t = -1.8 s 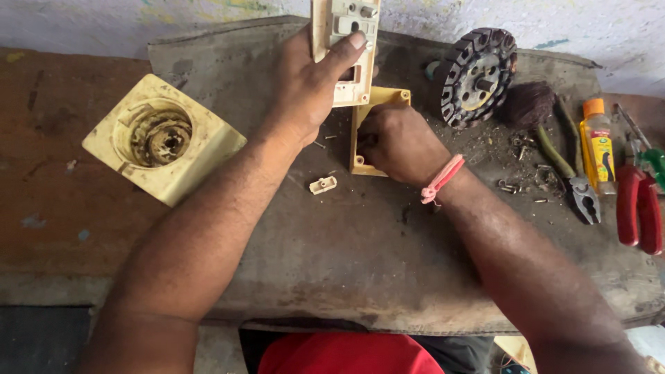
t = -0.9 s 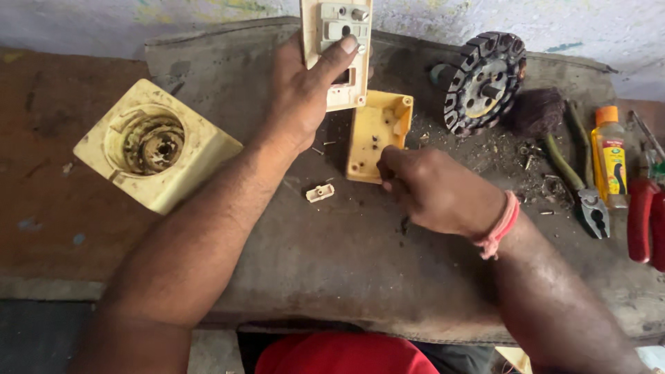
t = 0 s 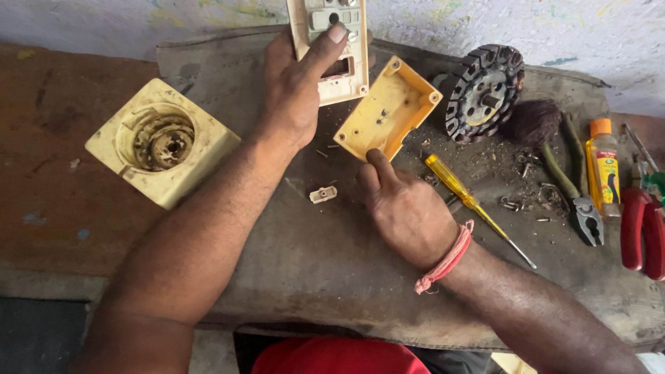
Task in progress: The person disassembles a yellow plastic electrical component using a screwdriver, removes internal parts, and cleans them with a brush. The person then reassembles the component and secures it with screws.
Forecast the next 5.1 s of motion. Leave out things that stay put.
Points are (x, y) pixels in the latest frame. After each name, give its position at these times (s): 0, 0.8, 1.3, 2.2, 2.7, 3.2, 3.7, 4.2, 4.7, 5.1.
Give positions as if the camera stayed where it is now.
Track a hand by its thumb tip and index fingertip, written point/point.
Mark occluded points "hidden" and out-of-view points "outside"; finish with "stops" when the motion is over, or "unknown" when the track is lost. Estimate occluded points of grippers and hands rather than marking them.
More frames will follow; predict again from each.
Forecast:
cream socket faceplate: (330, 44) (394, 94) (400, 113) (405, 123) (400, 128) (401, 131) (398, 140) stops
yellow plastic back box: (389, 112) (368, 180) stops
yellow screwdriver: (470, 202) (470, 202) (470, 202) (470, 202) (470, 202) (470, 202) (476, 208) (508, 206) (521, 129) (636, 100)
left hand: (337, 35)/(351, 33) (402, 109)/(410, 86) (416, 129)/(411, 109) (422, 134)/(415, 116) (414, 126)/(418, 123) (414, 126)/(417, 124) (416, 130)/(413, 124) (416, 132)/(415, 126) stops
right hand: (381, 194)/(376, 167) (438, 116)/(444, 110) (444, 107)/(450, 105) (438, 113)/(447, 106) (446, 125)/(429, 98) (432, 129)/(427, 97) (451, 163)/(457, 156) (456, 165)/(466, 156) (503, 121)/(551, 64) (614, 102)/outside

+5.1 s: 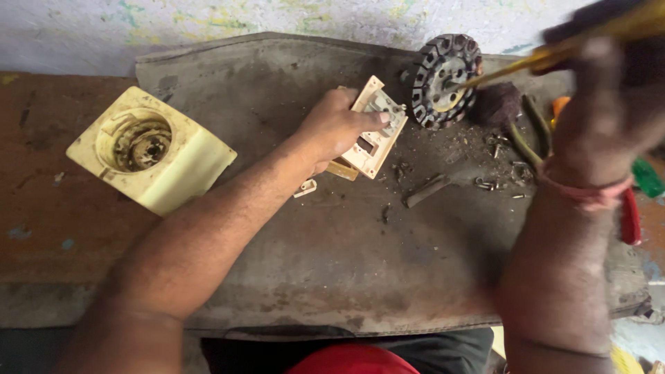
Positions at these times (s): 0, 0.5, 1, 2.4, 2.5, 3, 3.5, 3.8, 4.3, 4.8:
yellow screwdriver: (551, 55) (533, 60) (535, 57) (525, 61) (523, 65) (526, 67) (521, 87) (518, 69) stops
left hand: (386, 118)/(384, 117) (388, 123)/(385, 121) (390, 125)/(385, 121) (389, 126)/(384, 122) (390, 127)/(383, 121) (392, 128)/(384, 125) stops
right hand: (542, 65)/(632, 13) (542, 55)/(614, 22) (536, 51)/(663, 25) (544, 58)/(655, 22) (545, 59)/(657, 19) (539, 72)/(635, 18) (560, 85)/(603, 38) (523, 68)/outside (516, 71)/(642, 7) (498, 80)/(639, 10)

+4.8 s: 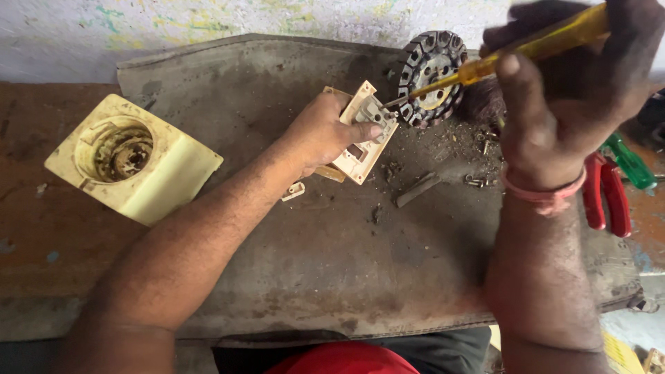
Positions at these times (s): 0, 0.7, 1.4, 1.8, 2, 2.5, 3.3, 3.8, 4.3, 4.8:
right hand: (481, 75)/outside (485, 75)/outside (493, 66)/outside (490, 71)/(616, 0) (492, 64)/outside (489, 61)/outside (470, 72)/outside (486, 64)/(593, 1) (482, 74)/outside (483, 69)/(583, 5)

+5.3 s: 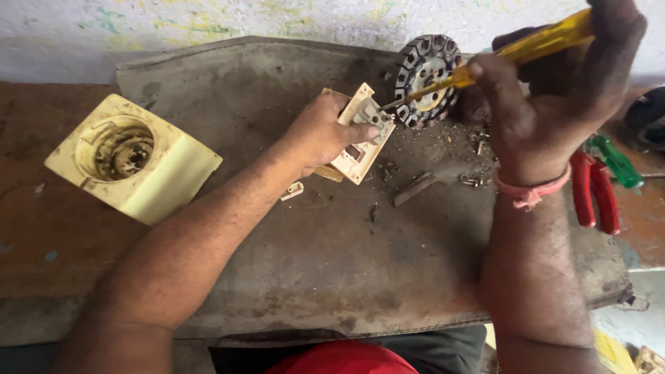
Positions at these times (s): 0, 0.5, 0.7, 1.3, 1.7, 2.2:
cream socket faceplate: (362, 134) (362, 134) (367, 138) (358, 166) (382, 132) (378, 163)
yellow plastic back box: (329, 172) (329, 172) (329, 172) (329, 172) (329, 172) (301, 107)
yellow screwdriver: (485, 66) (491, 65) (549, 71) (409, 139) (441, 109) (408, 135)
left hand: (376, 133)/(373, 129) (376, 133)/(371, 127) (380, 136)/(372, 124) (368, 144)/(382, 137) (332, 77)/(322, 80) (280, 101)/(270, 86)
right hand: (486, 67)/outside (500, 66)/outside (524, 73)/(620, 1) (397, 205)/(368, 114) (417, 163)/(410, 85) (406, 179)/(385, 121)

